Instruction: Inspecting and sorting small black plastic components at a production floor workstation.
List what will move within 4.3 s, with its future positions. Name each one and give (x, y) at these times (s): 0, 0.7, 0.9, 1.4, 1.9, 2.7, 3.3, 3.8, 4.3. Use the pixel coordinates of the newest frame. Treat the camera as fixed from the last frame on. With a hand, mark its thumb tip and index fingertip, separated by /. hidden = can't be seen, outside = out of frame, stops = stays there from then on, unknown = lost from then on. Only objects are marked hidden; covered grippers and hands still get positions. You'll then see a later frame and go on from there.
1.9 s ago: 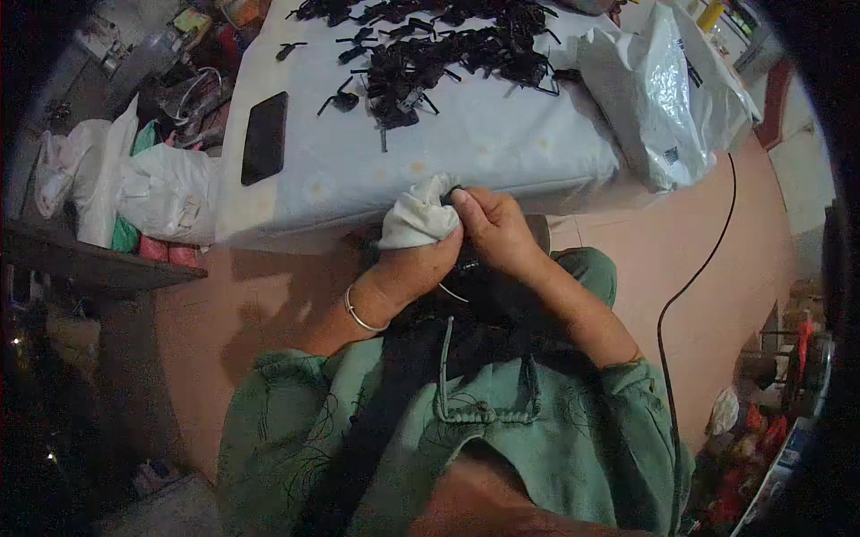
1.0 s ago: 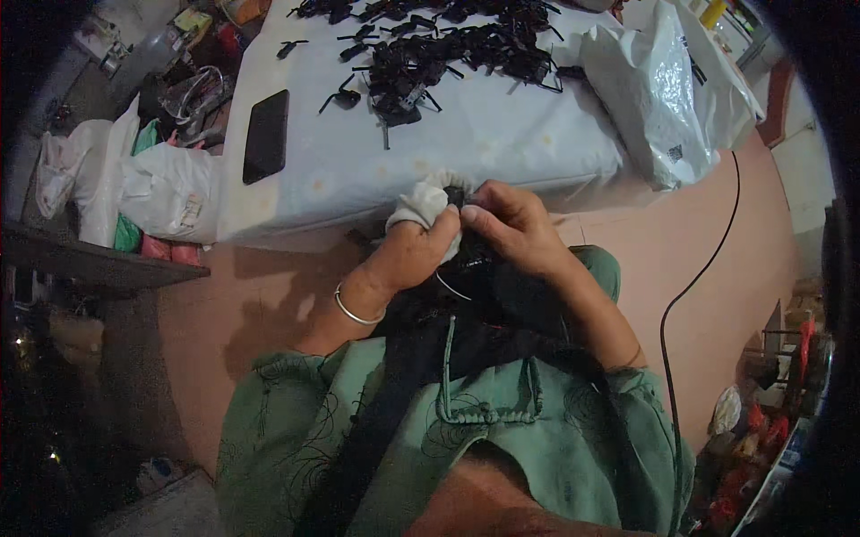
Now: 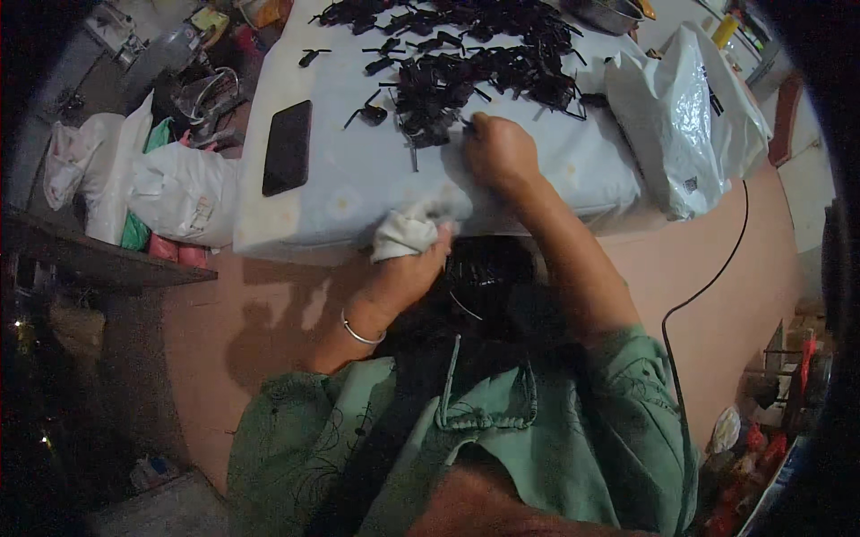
black plastic component: (454, 121) (543, 195) (550, 192) (545, 200) (523, 175) (494, 213) (509, 223) (506, 226) (514, 223)
bunch of black plastic components: (429, 109) (532, 148) (527, 148) (483, 133) stops
left hand: (451, 226)/(446, 207) (500, 124)/(510, 114) (477, 127)/(480, 120) (439, 88)/(439, 68) (437, 113)/(448, 99) (473, 197)/(487, 190) (515, 239)/(514, 219) (506, 238)/(511, 219) (514, 236)/(513, 219)
right hand: (467, 133)/(483, 134) (554, 205)/(562, 223) (560, 204)/(560, 223) (557, 210)/(556, 231) (532, 188)/(532, 210) (508, 260)/(512, 251) (525, 223)/(531, 231) (508, 225)/(502, 240) (535, 221)/(521, 243)

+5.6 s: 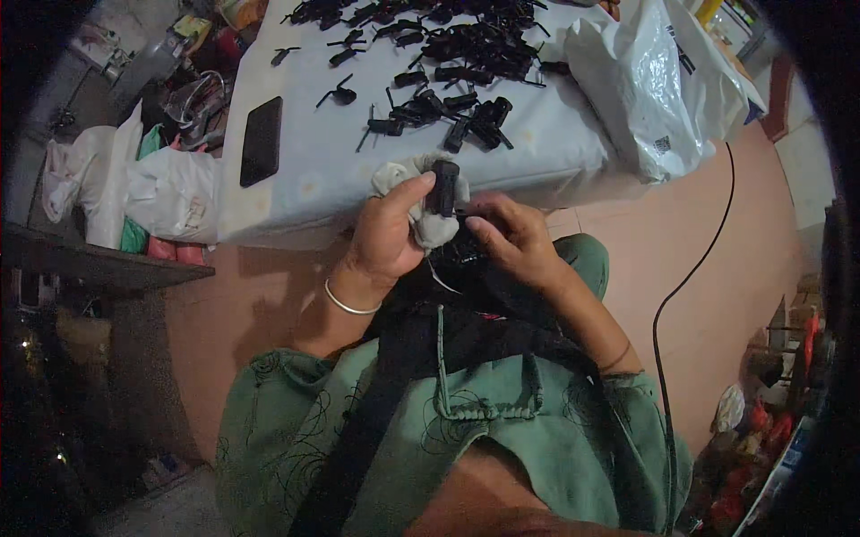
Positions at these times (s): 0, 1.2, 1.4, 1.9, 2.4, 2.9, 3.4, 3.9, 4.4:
black plastic component: (485, 134) (489, 134) (482, 129) (463, 177) (459, 181) (461, 194) (465, 193) (461, 187) (445, 180)
left hand: (434, 174)/(447, 166) (457, 203)/(456, 189) (458, 202)/(462, 194) (459, 194)/(463, 180) (453, 190)/(455, 173) (463, 208)/(465, 179) (470, 209)/(468, 183) (460, 200)/(462, 174) (450, 189)/(453, 164)
right hand: (474, 223)/(470, 210) (485, 165)/(492, 169) (493, 149)/(502, 141) (475, 197)/(477, 181) (467, 207)/(480, 202) (481, 182)/(493, 194) (475, 188)/(485, 198) (469, 187)/(469, 203) (481, 208)/(487, 199)

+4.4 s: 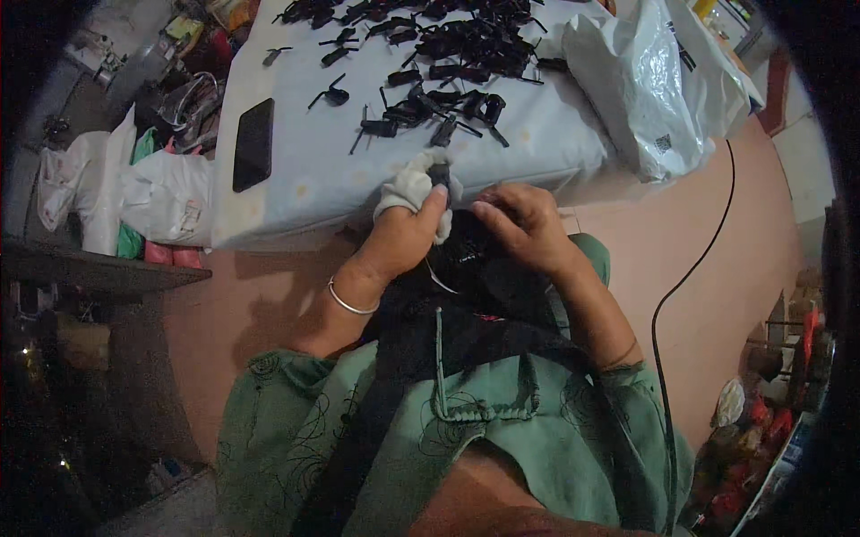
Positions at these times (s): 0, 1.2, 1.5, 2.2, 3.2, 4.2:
black plastic component: (439, 183) (460, 190) hidden hidden hidden hidden
black plastic component: (490, 109) (490, 109) (493, 110) (464, 168) (466, 209) (469, 247)
left hand: (445, 190)/(447, 165) (463, 211)/(463, 192) (457, 198)/(455, 186) (453, 168)/(464, 162) (459, 194)/(462, 174) (476, 232)/(477, 223)
right hand: (476, 209)/(483, 199) (468, 195)/(473, 202) (502, 139)/(516, 134) (478, 206)/(491, 194) (476, 241)/(484, 224) (473, 265)/(483, 245)

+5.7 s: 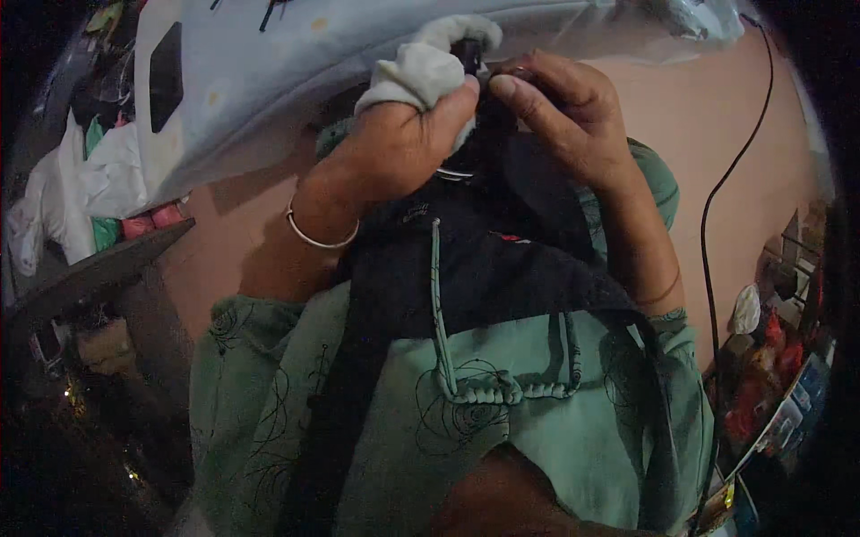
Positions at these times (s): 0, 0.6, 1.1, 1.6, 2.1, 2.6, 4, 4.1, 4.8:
black plastic component: (468, 56) (477, 67) hidden hidden hidden (436, 176) (376, 162) (375, 163) (380, 154)
left hand: (474, 77)/(484, 41) (481, 101)/(490, 75) (416, 119)/(439, 97) (464, 201)/(453, 195) (449, 191)/(447, 185) (447, 138)/(435, 150) (374, 192)/(365, 154) (373, 191)/(360, 149) (369, 184)/(382, 126)
right hand: (504, 90)/(499, 82) (485, 85)/(484, 96) (508, 240)/(510, 236) (495, 278)/(497, 270) (485, 233)/(484, 227) (453, 205)/(451, 177) (380, 163)/(389, 180) (382, 160)/(386, 179) (392, 168)/(405, 157)

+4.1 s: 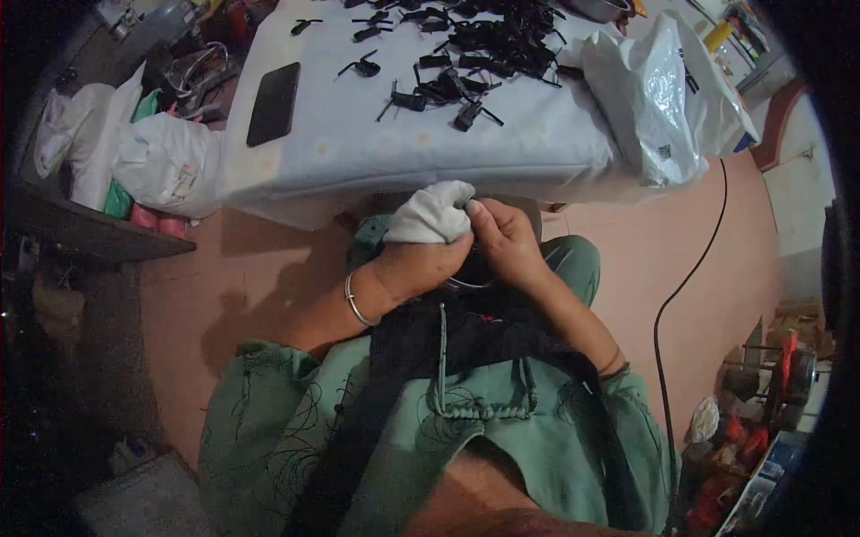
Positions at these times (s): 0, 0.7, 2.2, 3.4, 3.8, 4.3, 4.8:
black plastic component: (468, 115) (468, 115) (458, 155) (472, 166) (494, 195) (497, 195) (481, 195)
left hand: (467, 218)/(466, 192) (469, 211)/(480, 184) (457, 169)/(450, 149) (477, 179)/(474, 176) (493, 207)/(498, 194) (493, 214)/(496, 203) (431, 275)/(433, 276)
right hand: (468, 206)/(462, 222) (477, 209)/(482, 207) (479, 175)/(488, 181) (493, 188)/(487, 191) (499, 212)/(497, 213) (488, 203)/(482, 210) (505, 224)/(506, 236)

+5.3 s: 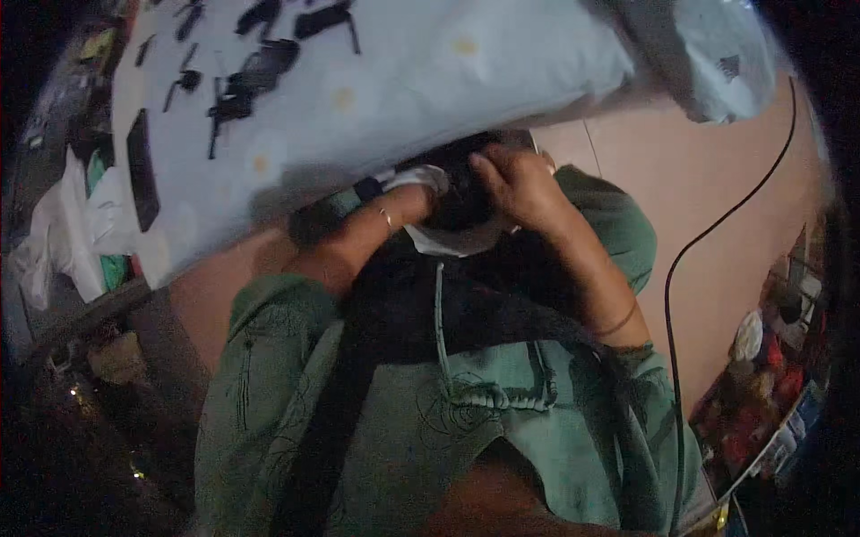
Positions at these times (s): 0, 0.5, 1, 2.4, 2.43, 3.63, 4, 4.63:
black plastic component: (410, 130) (370, 152) (358, 208) (386, 178) (391, 175) (375, 156) (385, 141) (377, 128)
left hand: (438, 194)/(442, 191) (380, 169)/(390, 128) (371, 223)/(366, 186) (387, 206)/(369, 168) (391, 208)/(375, 170) (380, 181)/(385, 153) (396, 176)/(397, 141) (396, 158)/(389, 145)
right hand: (482, 155)/(494, 162) (436, 187)/(449, 154) (403, 247)/(400, 230) (396, 187)/(419, 190) (399, 184)/(420, 187) (395, 172)/(418, 173) (401, 153)/(415, 173) (385, 134)/(404, 149)

